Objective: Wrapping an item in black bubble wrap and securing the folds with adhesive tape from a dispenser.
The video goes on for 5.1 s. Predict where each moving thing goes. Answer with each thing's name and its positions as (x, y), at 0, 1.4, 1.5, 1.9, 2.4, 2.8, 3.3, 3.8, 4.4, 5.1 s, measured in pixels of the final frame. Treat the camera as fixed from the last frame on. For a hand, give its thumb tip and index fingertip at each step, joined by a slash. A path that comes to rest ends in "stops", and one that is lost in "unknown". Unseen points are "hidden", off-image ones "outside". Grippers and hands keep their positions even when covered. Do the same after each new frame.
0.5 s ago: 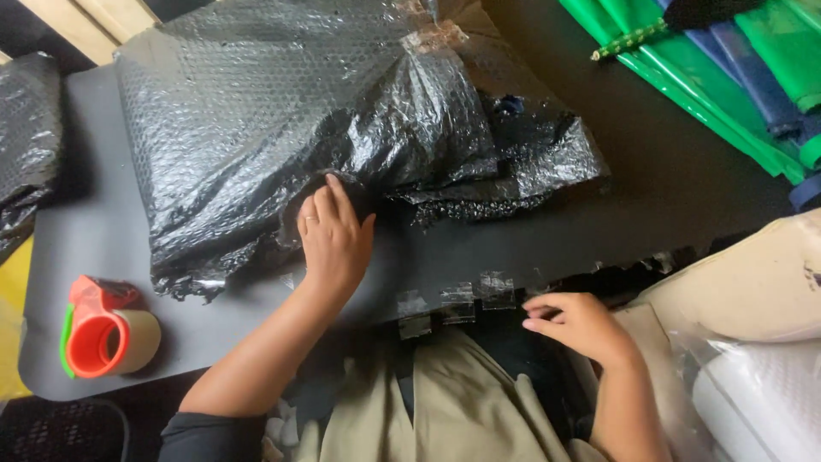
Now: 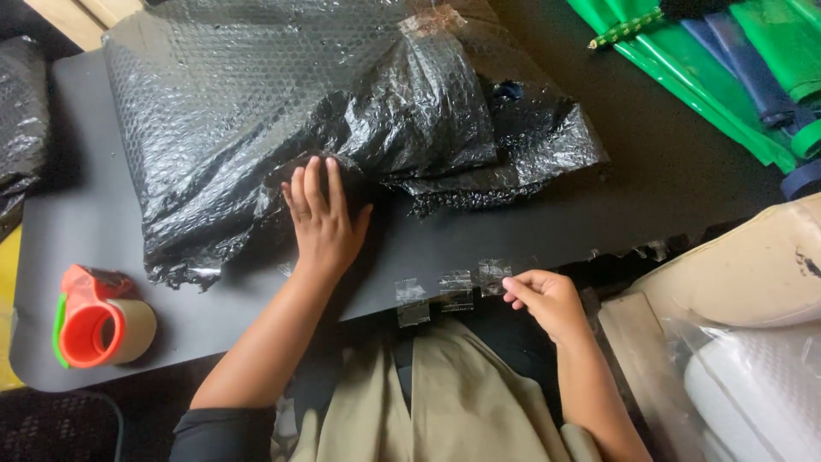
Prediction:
black bubble-wrapped package: (333, 115) (322, 105) (323, 106) (320, 105) (317, 100) (319, 100) (326, 98) (331, 103) (329, 96) (329, 103)
clear tape strip: (495, 276) (367, 172) (370, 171) (362, 171) hidden hidden hidden hidden hidden hidden
left hand: (369, 207)/(332, 162) (366, 198)/(335, 160) (368, 196)/(334, 160) (363, 195)/(334, 160) (362, 197)/(335, 160) (357, 206)/(334, 162) (147, 249)/(126, 225) (200, 284)/(185, 259) (242, 282)/(210, 284) (228, 302)/(224, 275)
right hand: (507, 282)/(505, 286) (379, 181)/(381, 176) (377, 176)/(384, 173) (365, 188)/(359, 181) (399, 180)/(389, 160) (384, 201)/(369, 178) (288, 265)/(290, 273) (295, 266)/(285, 274) (317, 259)/(283, 251) (347, 238)/(321, 234)

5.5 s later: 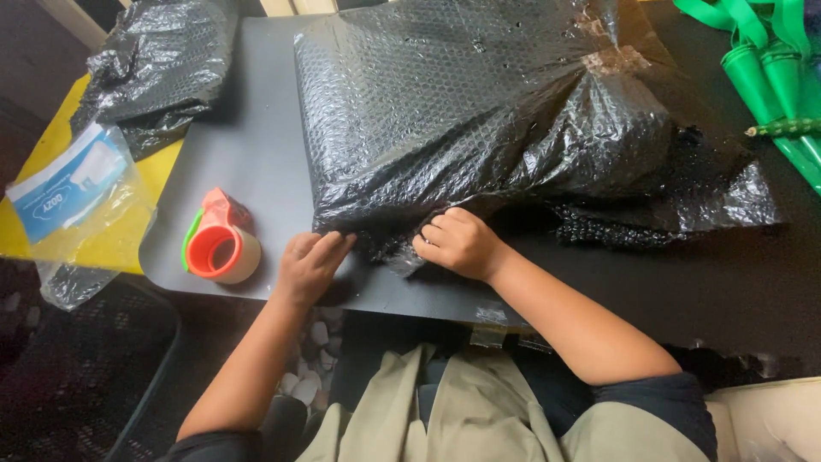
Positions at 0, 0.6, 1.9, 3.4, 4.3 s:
black bubble-wrapped package: (488, 113) (484, 110) (479, 130) (478, 115) (482, 117)
clear tape strip: (534, 339) (534, 339) (534, 339) (365, 200) hidden
left hand: (336, 243)/(350, 239) (366, 239)/(358, 241) (372, 232)/(376, 227) (355, 235)/(368, 227) (370, 253)/(342, 229)
right hand: (417, 239)/(418, 240) (394, 204)/(392, 198) (569, 347)/(566, 361) (373, 211)/(384, 207) (362, 215)/(350, 195)

